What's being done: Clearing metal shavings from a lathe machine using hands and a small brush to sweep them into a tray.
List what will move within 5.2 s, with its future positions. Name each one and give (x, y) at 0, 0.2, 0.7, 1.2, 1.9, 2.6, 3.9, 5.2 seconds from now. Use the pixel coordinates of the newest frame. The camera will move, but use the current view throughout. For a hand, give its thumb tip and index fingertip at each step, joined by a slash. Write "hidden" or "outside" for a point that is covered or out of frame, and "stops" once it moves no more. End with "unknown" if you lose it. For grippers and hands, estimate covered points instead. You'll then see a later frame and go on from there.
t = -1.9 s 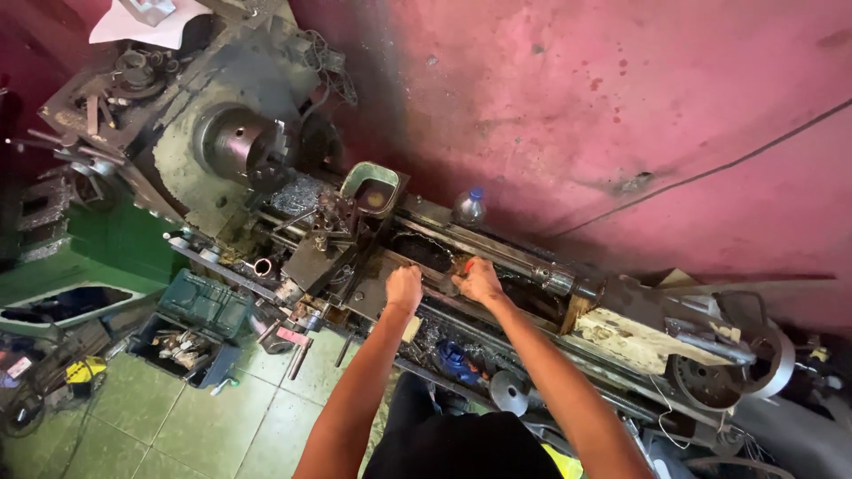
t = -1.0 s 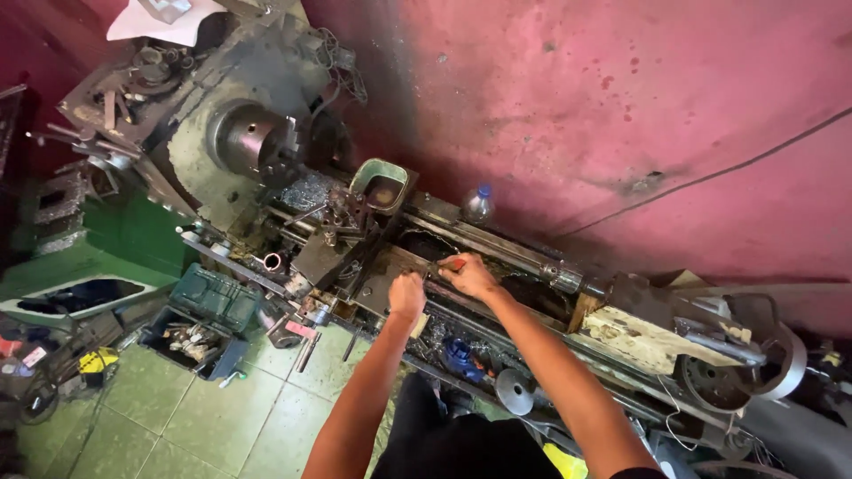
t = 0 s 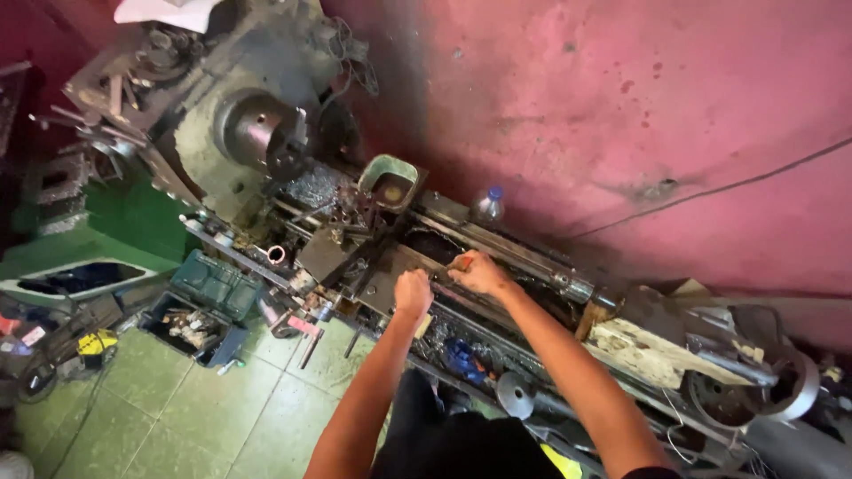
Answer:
small brush with orange handle: (457, 266) (475, 273) (452, 268) (451, 276) (467, 258) (468, 285) (444, 254) (385, 264)
left hand: (423, 290)/(422, 286) (425, 292)/(422, 288) (426, 293)/(420, 287) (428, 293)/(421, 287) (426, 291)/(423, 289) (433, 301)/(427, 298) (389, 244)/(369, 211) (360, 210)/(339, 183)
right hand: (448, 275)/(451, 266) (467, 288)/(474, 281) (449, 274)/(456, 274) (448, 285)/(454, 282) (454, 260)/(466, 270) (464, 288)/(474, 293) (436, 260)/(439, 252) (378, 270)/(387, 266)

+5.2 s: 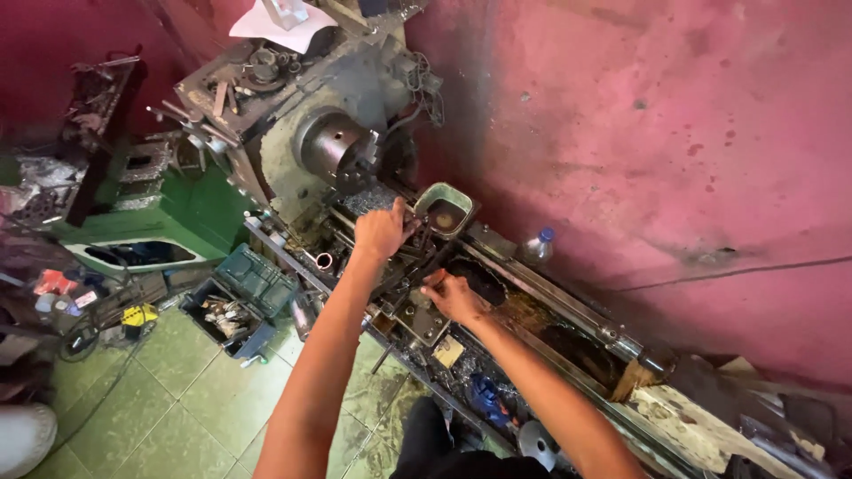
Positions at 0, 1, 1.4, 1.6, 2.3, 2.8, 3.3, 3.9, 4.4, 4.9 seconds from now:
small brush with orange handle: (430, 285) (447, 271) (430, 289) (440, 286) (429, 282) (427, 282) (440, 278) (435, 280) (431, 289) (423, 289)
left hand: (415, 229)/(399, 201) (416, 227)/(389, 218) (422, 221)/(392, 220) (417, 215)/(395, 220) (413, 221)/(391, 226) stops
right hand: (422, 290)/(430, 287) (437, 270)/(442, 268) (414, 293)/(419, 286) (430, 281)/(436, 275) (417, 281)/(426, 273) (421, 284)/(426, 279) (432, 280)/(435, 276) (429, 279)/(433, 273) (411, 282)/(419, 280) (406, 283)/(412, 283)

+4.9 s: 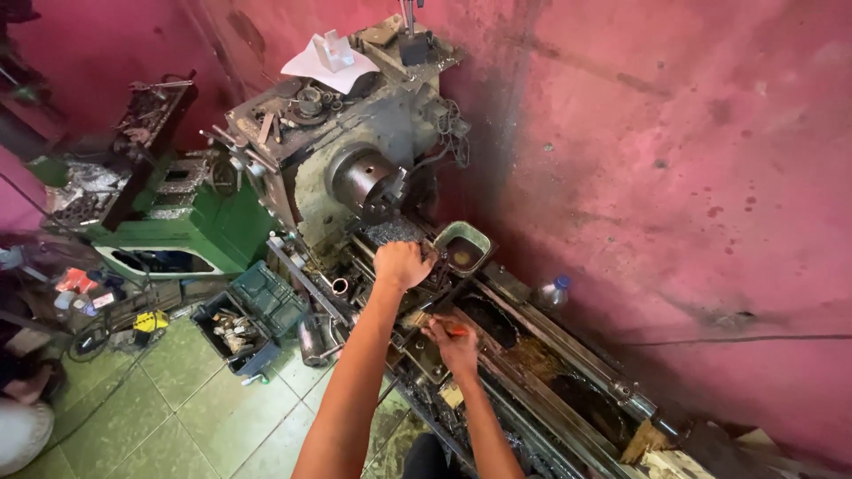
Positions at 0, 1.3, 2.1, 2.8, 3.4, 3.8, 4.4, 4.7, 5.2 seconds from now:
small brush with orange handle: (438, 325) (432, 336) (418, 328) (419, 299) (416, 312) (435, 316) (438, 313) (426, 319) (430, 320)
right hand: (422, 317)/(427, 317) (420, 338)/(428, 321) (407, 331)/(409, 320) (408, 306)/(414, 306) (406, 319)/(409, 314) (428, 318)/(430, 313) (435, 324)/(438, 318) (422, 324)/(425, 316) (426, 326)/(429, 316)

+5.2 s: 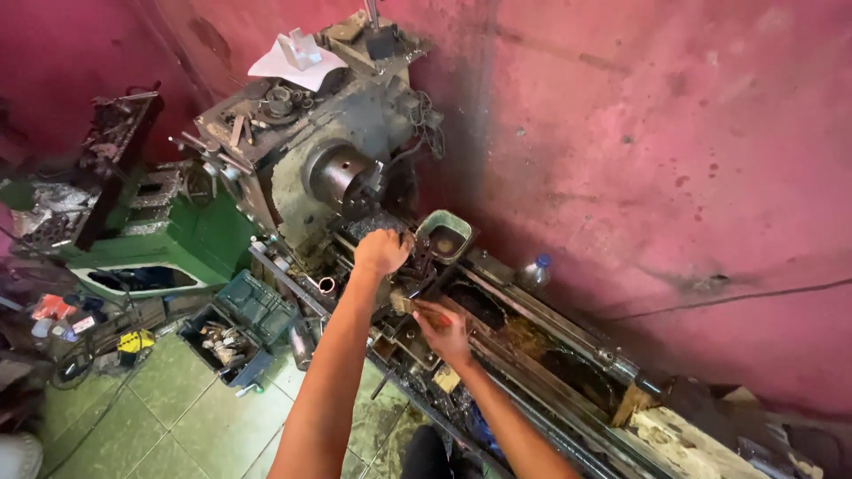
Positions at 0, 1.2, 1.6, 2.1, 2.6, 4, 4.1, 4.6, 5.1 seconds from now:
small brush with orange handle: (417, 309) (437, 307) (443, 301) (432, 310) (429, 316) (439, 299) (438, 302) (457, 287) (450, 285)
right hand: (413, 315)/(415, 305) (429, 310)/(431, 301) (432, 295)/(435, 296) (422, 307)/(425, 303) (424, 312)/(427, 310) (430, 299)/(436, 291) (428, 301)/(433, 295) (443, 289)/(447, 285) (441, 288)/(444, 286)

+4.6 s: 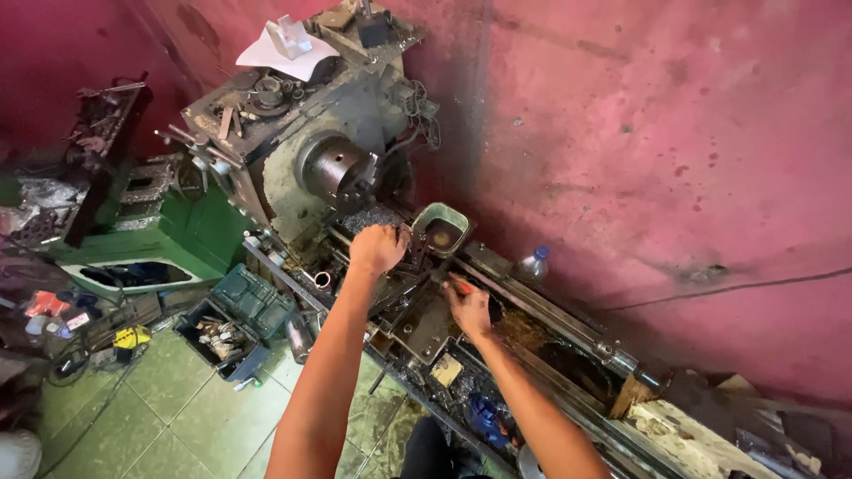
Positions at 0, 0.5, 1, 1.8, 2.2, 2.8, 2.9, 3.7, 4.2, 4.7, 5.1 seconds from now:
small brush with orange handle: (453, 282) (446, 280) (444, 284) (435, 303) (443, 301) (439, 296) (440, 293) (441, 287) (443, 292) (432, 306) (438, 290)
right hand: (438, 284)/(442, 279) (437, 283)/(440, 280) (436, 286)/(438, 280) (431, 306)/(433, 300) (437, 312)/(437, 301) (430, 302)/(431, 292) (434, 299)/(435, 288) (429, 292)/(433, 286) (432, 295)/(435, 287) (427, 306)/(427, 296) (429, 294)/(430, 282)

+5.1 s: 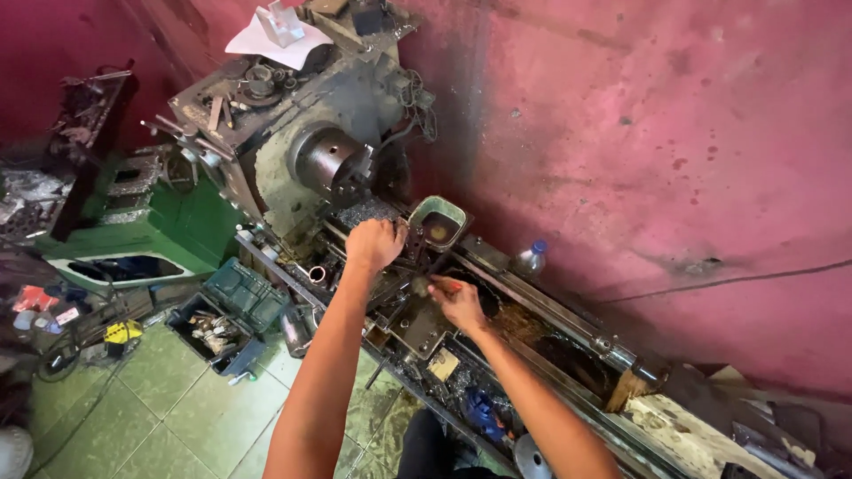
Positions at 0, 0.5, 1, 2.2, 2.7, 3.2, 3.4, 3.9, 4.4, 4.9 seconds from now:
small brush with orange handle: (437, 285) (435, 291) (431, 296) (442, 282) (439, 294) (427, 304) (437, 300) stops
right hand: (428, 289)/(428, 276) (426, 299)/(425, 287) (424, 302)/(425, 289) (434, 291)/(435, 280) (422, 296)/(427, 291) (418, 307)/(422, 300) (427, 303)/(429, 299) stops

